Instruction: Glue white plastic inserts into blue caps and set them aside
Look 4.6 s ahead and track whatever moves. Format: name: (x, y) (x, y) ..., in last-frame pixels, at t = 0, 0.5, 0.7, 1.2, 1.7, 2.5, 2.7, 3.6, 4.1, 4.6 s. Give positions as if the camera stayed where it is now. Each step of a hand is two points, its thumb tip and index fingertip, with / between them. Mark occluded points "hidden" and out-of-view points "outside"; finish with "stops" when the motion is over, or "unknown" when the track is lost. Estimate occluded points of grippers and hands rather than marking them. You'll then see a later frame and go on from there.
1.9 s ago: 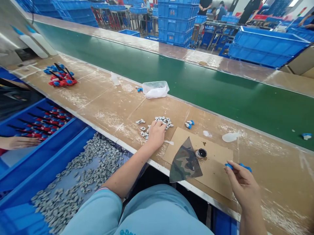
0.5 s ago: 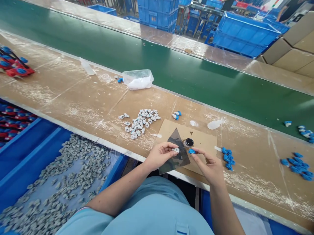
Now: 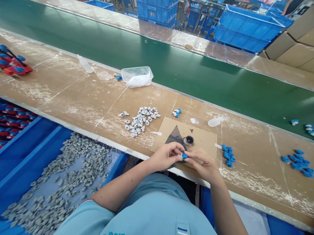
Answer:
blue cap: (184, 156) (185, 144) (175, 119) (169, 114) stops
white plastic insert: (181, 155) (183, 143) (172, 118) (170, 111) stops
blue cap: hidden hidden hidden hidden (221, 149) (194, 142) (194, 141) (185, 153) (187, 154) (188, 159)
white plastic insert: hidden hidden hidden hidden hidden (170, 140) (174, 145) (180, 152) (184, 153) (185, 158)
left hand: (182, 159)/(184, 152) (182, 145)/(182, 140) (172, 121)/(172, 118) (148, 127)/(151, 122) (148, 125)/(152, 125) (173, 141)/(172, 138) (177, 146)/(175, 143) (183, 156)/(185, 148) (187, 157)/(185, 149) (186, 161)/(186, 152)
right hand: (186, 158)/(182, 154) (200, 153)/(197, 147) (225, 147)/(224, 146) (222, 147)/(219, 145) (216, 148)/(216, 146) (196, 143)/(192, 139) (196, 143)/(192, 139) (187, 156)/(183, 152) (188, 157)/(186, 153) (188, 163)/(186, 158)

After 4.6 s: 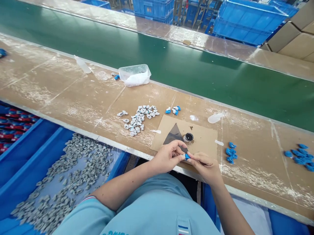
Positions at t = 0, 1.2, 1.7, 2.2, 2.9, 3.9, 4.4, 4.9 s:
blue cap: hidden hidden hidden (209, 142) (192, 138) (197, 144) (192, 148) (185, 153)
white plastic insert: hidden hidden hidden (156, 128) (173, 145) (179, 145) (182, 148) (181, 152)
left hand: (186, 158)/(186, 149) (163, 116)/(165, 113) (154, 121)/(154, 119) (157, 124)/(158, 124) (177, 146)/(176, 142) (181, 149)/(179, 143) (184, 151)/(181, 144) (184, 156)/(184, 147)

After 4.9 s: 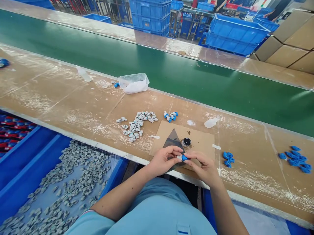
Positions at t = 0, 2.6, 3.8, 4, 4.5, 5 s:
blue cap: (184, 157) (183, 176) hidden hidden hidden hidden
white plastic insert: (180, 157) (179, 175) hidden hidden hidden hidden
blue cap: hidden hidden (219, 156) (214, 154) (206, 150) (190, 143)
right hand: (186, 160)/(182, 157) (181, 183)/(178, 175) (216, 156)/(215, 153) (211, 156)/(209, 151) (205, 152)/(203, 147) (192, 144)/(188, 141)

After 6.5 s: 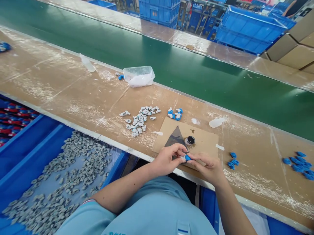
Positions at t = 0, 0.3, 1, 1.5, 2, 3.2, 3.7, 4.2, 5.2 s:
blue cap: hidden hidden hidden (212, 150) (197, 142) (187, 153) (187, 155) (173, 131) hidden
white plastic insert: hidden hidden hidden (156, 119) (177, 149) (183, 152) (184, 154) (170, 131) hidden
left hand: (185, 160)/(187, 153) (187, 157)/(188, 151) (160, 119)/(165, 113) (157, 122)/(161, 119) (183, 150)/(178, 147) (186, 156)/(185, 148) (187, 158)/(185, 150) (173, 132)/(170, 128) (146, 129)/(150, 130)

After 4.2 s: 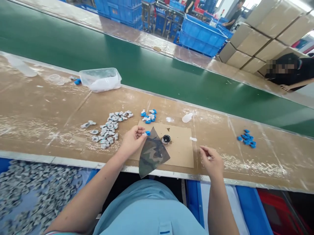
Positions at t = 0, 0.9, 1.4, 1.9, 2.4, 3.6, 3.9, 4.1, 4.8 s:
blue cap: hidden hidden (169, 139) (170, 139) (160, 152) hidden hidden hidden hidden
white plastic insert: hidden hidden (137, 143) (150, 147) (156, 153) hidden hidden hidden hidden
blue cap: hidden hidden (202, 149) (202, 149) (202, 149) (207, 149) (206, 148) (203, 148) (170, 139)
left hand: (148, 135)/(145, 131) (117, 137)/(123, 137) (138, 144)/(140, 141) (151, 150)/(152, 146) (158, 156)/(158, 148) (136, 122)/(140, 115) (128, 116)/(133, 117) (129, 115)/(134, 118) (155, 148)/(155, 146)

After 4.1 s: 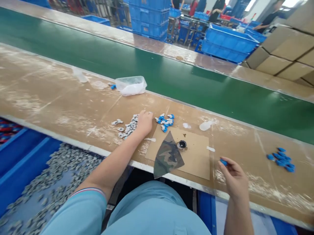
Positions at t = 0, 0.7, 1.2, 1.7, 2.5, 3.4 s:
blue cap: (224, 162) (188, 146) (185, 145) (179, 154) (181, 159) hidden
white plastic insert: hidden (169, 153) (171, 152) (176, 155) (179, 158) hidden
left hand: (150, 118)/(154, 120) (172, 152)/(172, 150) (174, 155)/(172, 151) (178, 158)/(176, 153) (179, 160)/(180, 153) (169, 139)/(159, 120)
right hand: (219, 162)/(220, 159) (190, 149)/(188, 144) (188, 148)/(184, 144) (182, 158)/(180, 153) (183, 162)/(180, 158) (192, 137)/(190, 130)

